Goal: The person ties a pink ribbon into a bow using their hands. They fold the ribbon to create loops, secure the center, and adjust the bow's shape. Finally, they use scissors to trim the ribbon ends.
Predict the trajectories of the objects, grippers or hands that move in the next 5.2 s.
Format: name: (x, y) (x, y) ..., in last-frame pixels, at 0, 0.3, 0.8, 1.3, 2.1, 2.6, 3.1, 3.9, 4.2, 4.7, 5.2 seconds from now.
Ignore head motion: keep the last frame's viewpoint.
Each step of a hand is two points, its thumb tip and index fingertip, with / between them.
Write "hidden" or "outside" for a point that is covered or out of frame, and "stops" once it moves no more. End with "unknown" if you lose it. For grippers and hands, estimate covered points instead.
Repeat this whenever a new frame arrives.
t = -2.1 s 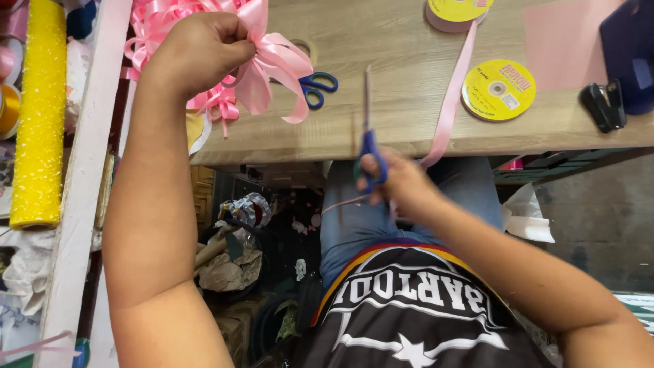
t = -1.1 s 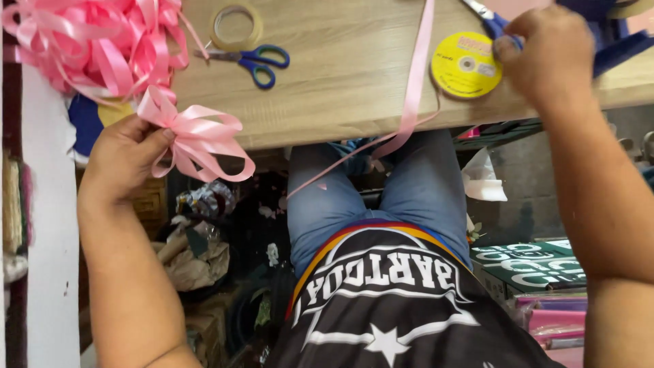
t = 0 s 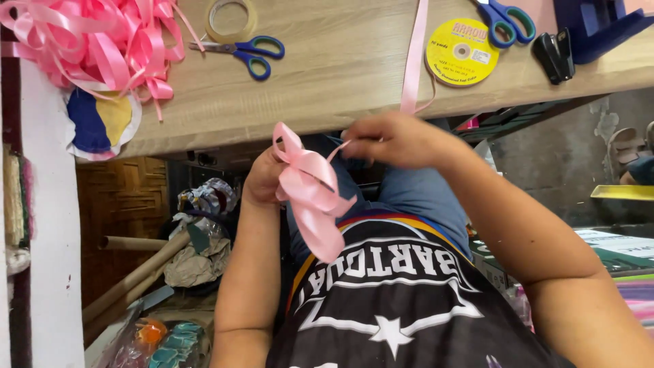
pink ribbon bow: (309, 186) (276, 185) (320, 172) (336, 174) (354, 126) (355, 116) (357, 119) (354, 119) (355, 119) (364, 122) (396, 147)
thin pink ribbon strip: (342, 146) (369, 137) hidden hidden (425, 198) (332, 164) (356, 131) (372, 125) (372, 130) (386, 141) (389, 166)
left hand: (297, 172)/(300, 166) (258, 163)/(259, 161) (308, 155)/(316, 143) (319, 155)/(329, 144) (335, 121)/(339, 116) (346, 121)/(349, 118) (349, 116)/(350, 107) (339, 114)/(342, 109) (344, 115)/(346, 108) (349, 125)/(350, 120) (384, 138)/(380, 135)
right hand: (347, 147)/(341, 147) (439, 109)/(441, 124) (347, 168)/(339, 161) (343, 173)/(334, 139) (430, 129)/(431, 124) (359, 133)/(363, 129) (376, 119)/(384, 116) (396, 114)/(399, 115) (383, 125)/(387, 124) (400, 114)/(409, 94) (387, 104)/(390, 118)

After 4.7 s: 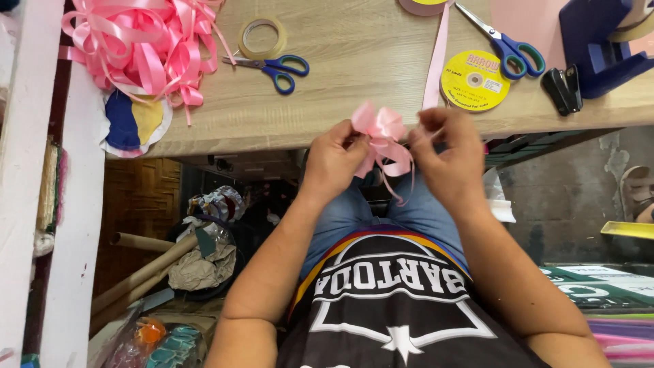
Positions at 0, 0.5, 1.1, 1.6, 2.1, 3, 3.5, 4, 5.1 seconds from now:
pink ribbon bow: (380, 138) (409, 162) (420, 170) (423, 171) (410, 150) (349, 102) (348, 104) (342, 104) (377, 68)
thin pink ribbon strip: (409, 143) (410, 162) (412, 188) (418, 189) (414, 190) (370, 140) (369, 127) (368, 113) (405, 107)
left hand: (366, 140)/(367, 135) (398, 153)/(394, 150) (417, 157)/(415, 152) (413, 161)/(410, 154) (392, 143)/(399, 130) (323, 98)/(318, 99) (326, 109)/(316, 108) (313, 104)/(305, 105) (357, 82)/(355, 74)
right hand: (414, 132)/(424, 115) (403, 122)/(405, 136) (414, 138)/(414, 132) (415, 148)/(405, 142) (394, 141)/(396, 136) (383, 144)/(377, 140) (372, 110)/(362, 112) (399, 109)/(390, 111) (426, 132)/(419, 135)

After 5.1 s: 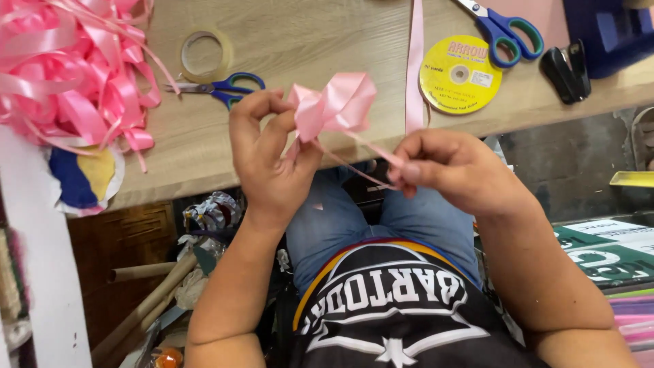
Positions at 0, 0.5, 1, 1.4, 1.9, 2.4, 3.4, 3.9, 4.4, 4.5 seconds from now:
pink ribbon bow: (332, 106) (342, 144) (332, 99) (328, 75) (331, 82) (351, 104) (363, 107) (360, 117) (366, 121) (370, 124)
thin pink ribbon strip: (373, 149) (362, 188) (351, 141) (344, 167) (358, 189) (389, 208) (412, 227) (412, 236) (413, 243) (416, 246)
left hand: (310, 128)/(305, 121) (298, 162)/(289, 158) (298, 133)/(282, 123) (317, 90)/(305, 74) (328, 98)/(321, 90) (332, 96)/(333, 101) (343, 102)/(342, 113) (340, 113)/(341, 121) (342, 114)/(343, 120) (344, 116)/(346, 120)
right hand: (403, 173)/(396, 175) (502, 181)/(471, 208) (475, 116)/(454, 153) (392, 138)/(379, 105) (339, 119)/(348, 111) (382, 91)/(397, 100) (359, 98)/(364, 97) (344, 98)/(359, 93) (323, 92)/(324, 85) (329, 90)/(326, 84)

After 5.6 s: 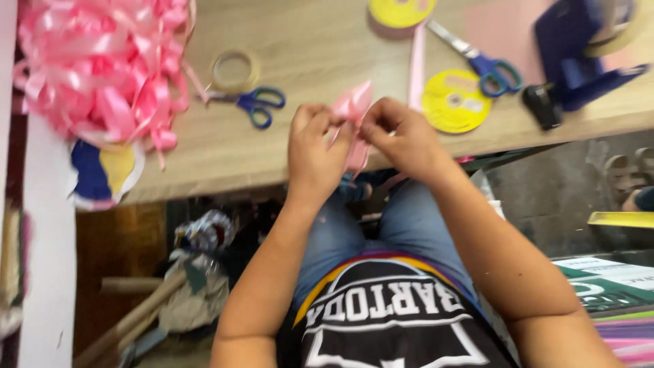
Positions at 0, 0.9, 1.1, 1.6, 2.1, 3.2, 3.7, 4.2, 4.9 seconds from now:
pink ribbon bow: (353, 123) (390, 139) (399, 132) (424, 119) (405, 120) (390, 151) (394, 147) (391, 147) (390, 162)
thin pink ribbon strip: hidden (415, 188) (412, 193) (397, 208) (428, 200) hidden hidden hidden hidden
left hand: (350, 123)/(340, 123) (352, 130)/(352, 117) (359, 138)/(356, 125) (412, 145)/(409, 132) (397, 125)/(393, 113) (388, 147)/(384, 136) (387, 144)/(380, 137) (385, 144)/(379, 140) (386, 155)/(379, 153)
right hand: (365, 126)/(365, 123) (402, 112)/(397, 114) (413, 109)/(404, 111) (431, 103)/(417, 108) (423, 114)/(429, 126) (394, 138)/(399, 135) (412, 138)/(408, 134) (408, 133)/(406, 129) (395, 131)/(385, 127)

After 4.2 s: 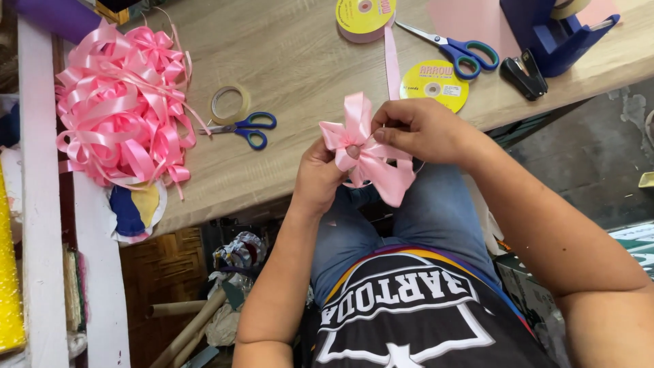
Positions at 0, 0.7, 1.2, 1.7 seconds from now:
pink ribbon bow: (364, 151) (368, 166) (344, 148) (337, 156)
left hand: (358, 150)/(352, 147) (359, 160)/(354, 159) (348, 144)/(336, 141) (332, 155)/(322, 162)
right hand: (376, 136)/(376, 132) (369, 135)/(361, 133) (360, 134)/(360, 133) (359, 154)/(358, 152)

